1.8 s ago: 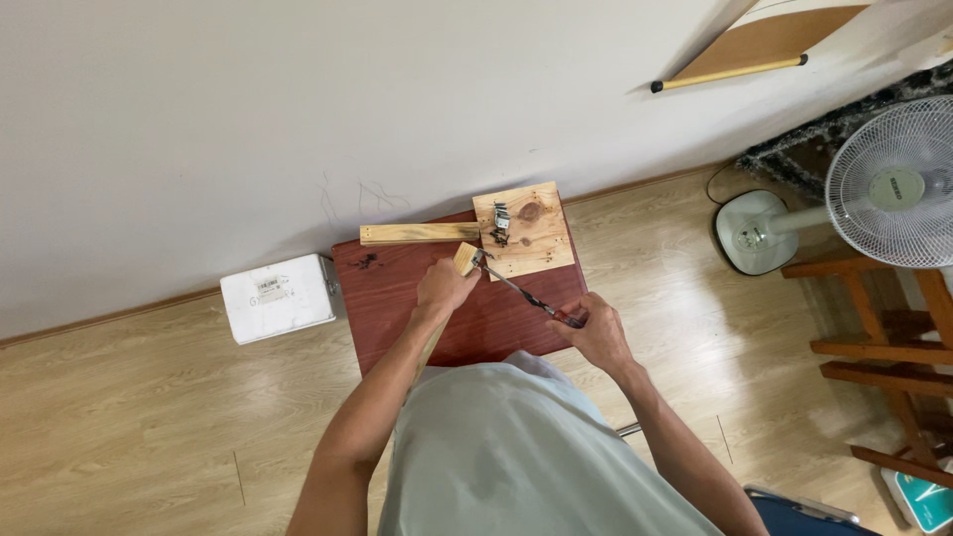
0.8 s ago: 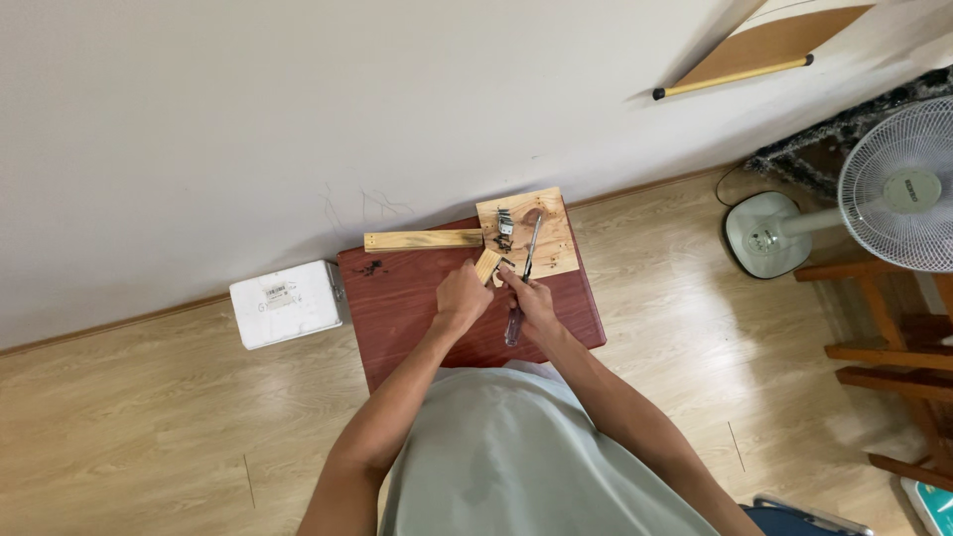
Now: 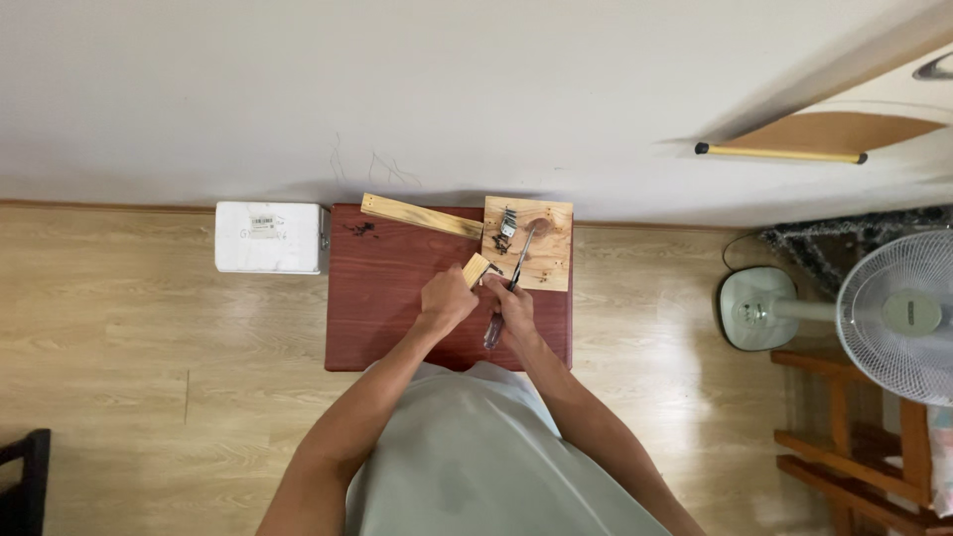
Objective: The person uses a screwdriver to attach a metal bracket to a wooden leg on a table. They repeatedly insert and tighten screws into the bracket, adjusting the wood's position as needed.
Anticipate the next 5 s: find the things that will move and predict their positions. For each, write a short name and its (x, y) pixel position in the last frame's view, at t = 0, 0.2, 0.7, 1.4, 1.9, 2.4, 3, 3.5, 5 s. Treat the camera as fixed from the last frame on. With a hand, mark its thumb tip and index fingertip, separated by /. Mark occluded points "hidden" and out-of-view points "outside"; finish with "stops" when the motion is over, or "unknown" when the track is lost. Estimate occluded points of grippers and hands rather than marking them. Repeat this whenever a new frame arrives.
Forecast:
screwdriver: (514, 280) (511, 279) (523, 251) (512, 269) (503, 283) (491, 283) (492, 298) (494, 302) (505, 297)
wooden leg: (444, 311) (446, 314) (436, 333) (428, 323) (414, 308) (409, 304) (410, 304) (414, 300) (417, 299)
metal corner bracket: (488, 274) (487, 271) (463, 269) (457, 256) (453, 242) (451, 235) (456, 245) (461, 246) (466, 246)
left hand: (474, 291)/(461, 280) (472, 288)/(459, 280) (463, 289)/(443, 294) (461, 261)/(448, 273) (459, 247)/(445, 265) (451, 243)/(441, 259) (455, 257)/(446, 264) (460, 259)/(436, 265) (464, 258)/(440, 265)
right hand: (488, 279)/(489, 279) (487, 280)/(488, 282) (499, 251)/(505, 250) (513, 274)/(509, 269) (517, 307)/(519, 293) (504, 308)/(507, 295) (506, 313)/(493, 315) (511, 311)/(496, 329) (518, 323)/(530, 326)

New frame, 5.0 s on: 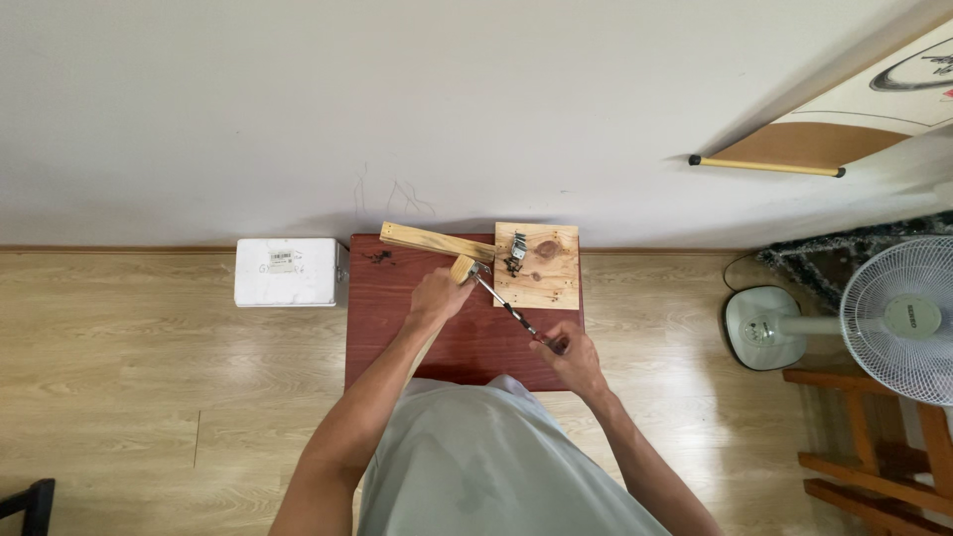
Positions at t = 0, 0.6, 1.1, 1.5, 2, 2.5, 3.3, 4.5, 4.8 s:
screwdriver: (520, 317) (523, 319) (550, 314) (527, 276) (536, 276) (560, 281) (529, 283) (553, 260) (538, 259)
wooden leg: (432, 325) (434, 326) (440, 326) (459, 322) (461, 324) (471, 332) (460, 353) (469, 340) (469, 342)
metal corner bracket: (476, 271) (480, 270) (488, 269) (510, 273) (504, 282) (495, 291) (483, 303) (531, 250) (527, 245)
small black screw: (479, 277) (482, 276) (493, 273) (509, 280) (507, 287) hidden hidden hidden hidden
left hand: (476, 282)/(452, 291) (478, 281)/(455, 288) (490, 278)/(462, 287) (505, 286)/(485, 294) (505, 284)/(486, 292) (501, 290)/(482, 304) (468, 299)/(466, 325) (475, 289)/(476, 310) (476, 291)/(476, 313)
right hand: (534, 342)/(545, 345) (535, 335)/(545, 331) (534, 334)/(536, 331) (507, 284)/(511, 281) (509, 290)/(515, 290) (540, 291)/(546, 294) (516, 290)/(520, 288) (535, 258)/(538, 266) (526, 248)/(526, 255)

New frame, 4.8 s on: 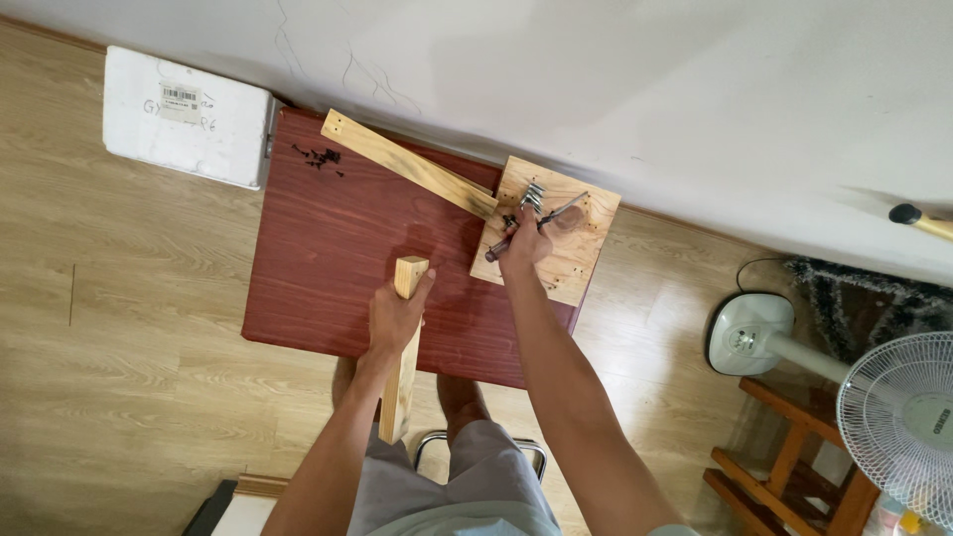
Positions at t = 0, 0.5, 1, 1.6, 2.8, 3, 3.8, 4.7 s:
screwdriver: (536, 226) (453, 273) (456, 212) (453, 163) (449, 256) (470, 304) (471, 337) (462, 389)
wooden leg: (401, 348) (419, 293) (407, 207) (407, 163) (409, 179) stops
left hand: (432, 274)/(424, 300) (394, 224)/(405, 241) (359, 205)/(377, 208) (370, 240)/(393, 244) (404, 279)/(411, 284) (406, 300)/(412, 306) (398, 306)/(402, 304) (312, 307)/(321, 304)
right hand: (527, 207)/(523, 214) (417, 306)/(438, 266) (435, 239)/(458, 220) (434, 196)/(462, 175) (436, 266)/(451, 249) (461, 314)/(465, 311) (462, 355)/(468, 349) (451, 401)/(453, 401)

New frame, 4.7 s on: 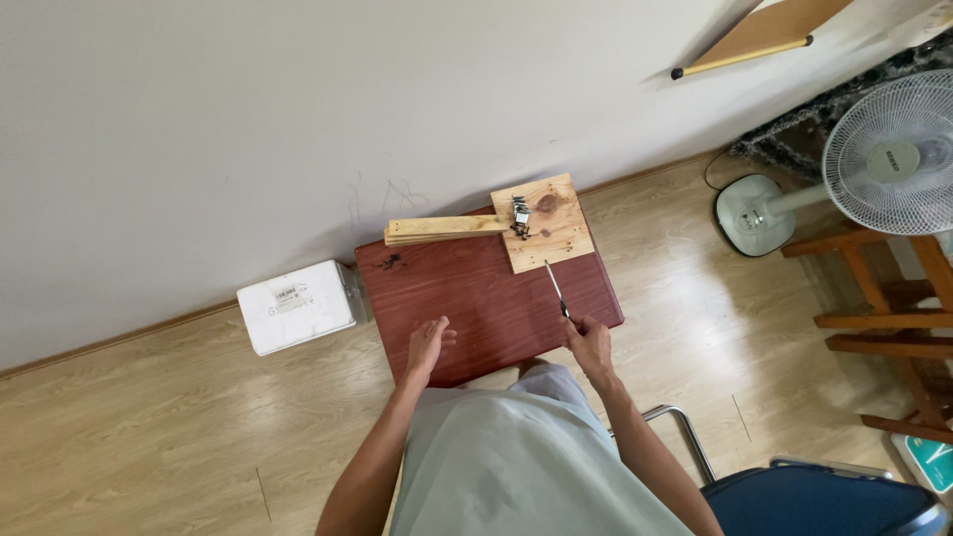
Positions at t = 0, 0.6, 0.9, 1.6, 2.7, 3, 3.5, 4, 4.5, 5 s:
screwdriver: (564, 310) (560, 268) (532, 237) (495, 221) (559, 241) (557, 215) (528, 204) (527, 201) (576, 230) (587, 223)
wooden leg: (448, 226) (448, 226) (448, 226) (450, 220) (487, 324) (491, 330) (497, 321) (496, 319) (512, 307) (523, 313)
metal corner bracket: (521, 217) (521, 217) (521, 217) (521, 217) (521, 217) (521, 217) (521, 217) (521, 198) (553, 243) (558, 239)
left hand: (444, 317)/(447, 324) (461, 284)/(459, 292) (482, 266)/(480, 276) (464, 318)/(462, 323) (508, 269)/(492, 287) (509, 274)/(493, 296) (512, 271)/(502, 294) (508, 270)/(499, 294) (522, 253)/(516, 269) (549, 251)/(545, 264)
right hand: (562, 318)/(565, 325) (551, 274)/(564, 278) (518, 244)/(523, 220) (489, 229)/(485, 210) (550, 247)/(555, 249) (549, 222)/(552, 220) (525, 211)/(530, 203) (525, 208)/(531, 203) (559, 242)/(560, 240) (565, 232)/(565, 226)

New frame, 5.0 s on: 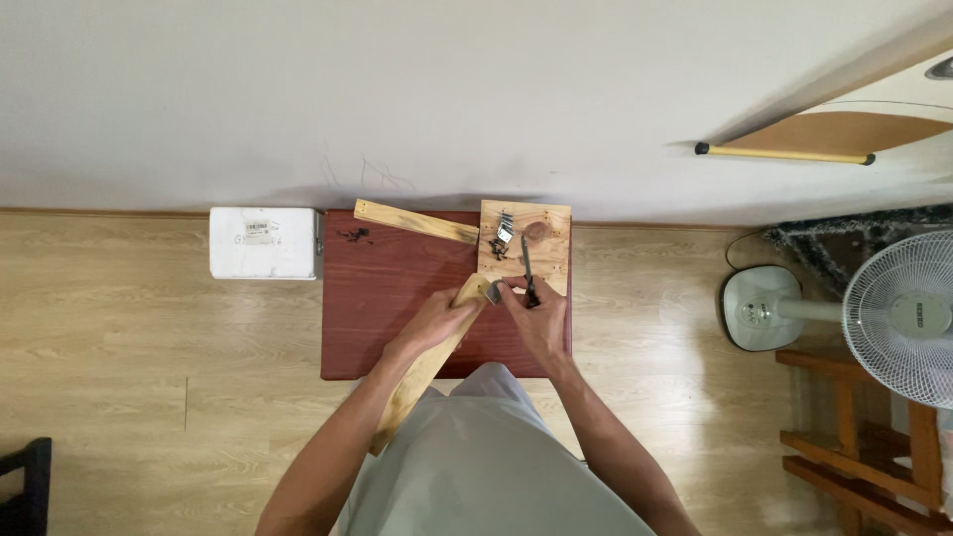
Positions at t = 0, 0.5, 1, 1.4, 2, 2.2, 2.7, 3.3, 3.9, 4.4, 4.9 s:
screwdriver: (530, 287) (515, 292) (516, 294) (513, 299) (521, 290) (521, 289) (518, 294) (548, 279) (522, 254) (515, 256) (518, 248)
metal corner bracket: (493, 293) (488, 289) (489, 288) (489, 288) (489, 283) (487, 281) (487, 283) (460, 283) (430, 283) stops
left hand: (480, 302)/(477, 312) (483, 302)/(479, 308) (485, 300)/(484, 310) (487, 298)/(483, 309) (482, 296)/(489, 298) (482, 292)/(490, 297) (483, 291)/(487, 304) (453, 286)/(453, 302) (426, 277)/(432, 301) stops
right hand: (504, 289)/(508, 282) (496, 287)/(502, 277) (497, 287)/(503, 279) (494, 289)/(500, 283) (494, 288)/(502, 275) (495, 286)/(504, 275) (493, 287)/(501, 275) (527, 281)/(530, 281) (511, 259)/(515, 257) (508, 260)/(515, 261) (509, 251)/(514, 252)

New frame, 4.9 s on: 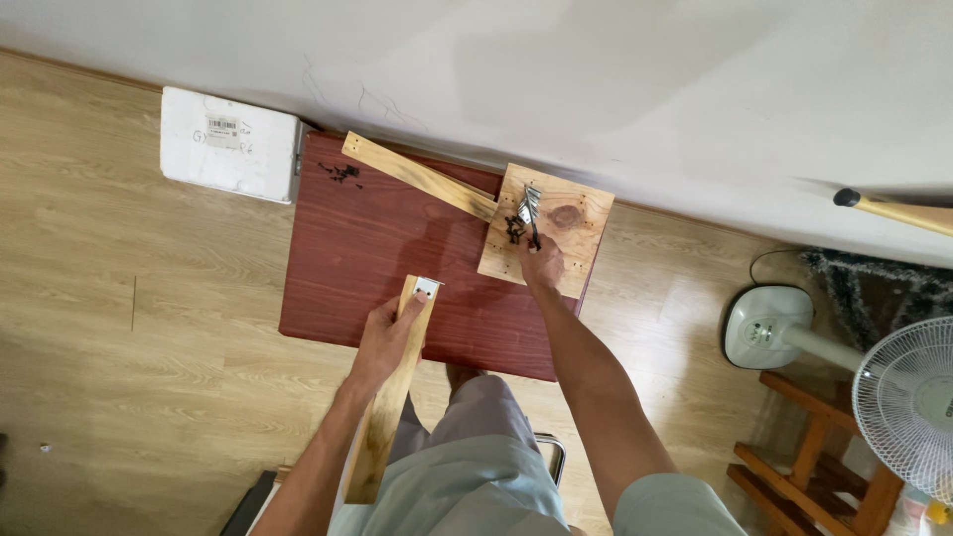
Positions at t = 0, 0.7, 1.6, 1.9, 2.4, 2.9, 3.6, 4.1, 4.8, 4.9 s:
screwdriver: (535, 237) (530, 234) (525, 326) (526, 332) (518, 330) (508, 338) (516, 334) (550, 360) (490, 409) (489, 405)
wooden leg: (390, 384) (390, 385) (396, 384) (391, 381) (386, 367) (374, 365) (352, 345) (355, 342) (358, 350) (357, 349)
metal corner bracket: (427, 287) (428, 288) (476, 296) (480, 303) (479, 295) (471, 302) (431, 268) (434, 266) (438, 277) (439, 276)
small black screw: hidden hidden (483, 315) (487, 311) (480, 301) (473, 308) (433, 275) (436, 273) (446, 285) (445, 284)
left hand: (423, 294)/(427, 319) (423, 295)/(427, 319) (466, 311)/(460, 312) (469, 317)/(465, 311) (466, 312)/(454, 304) (457, 319)/(450, 306) (423, 281)/(415, 294) (422, 282)/(416, 289) (427, 289)/(425, 290) (428, 290)/(425, 295)
right hand: (523, 237)/(529, 239) (522, 236)/(529, 238) (496, 322)/(483, 322) (496, 319)/(485, 318) (485, 314)/(480, 304) (476, 324)/(473, 307) (494, 351)/(504, 319) (531, 400)/(549, 372) (497, 444)/(518, 426) (497, 441)/(516, 421)

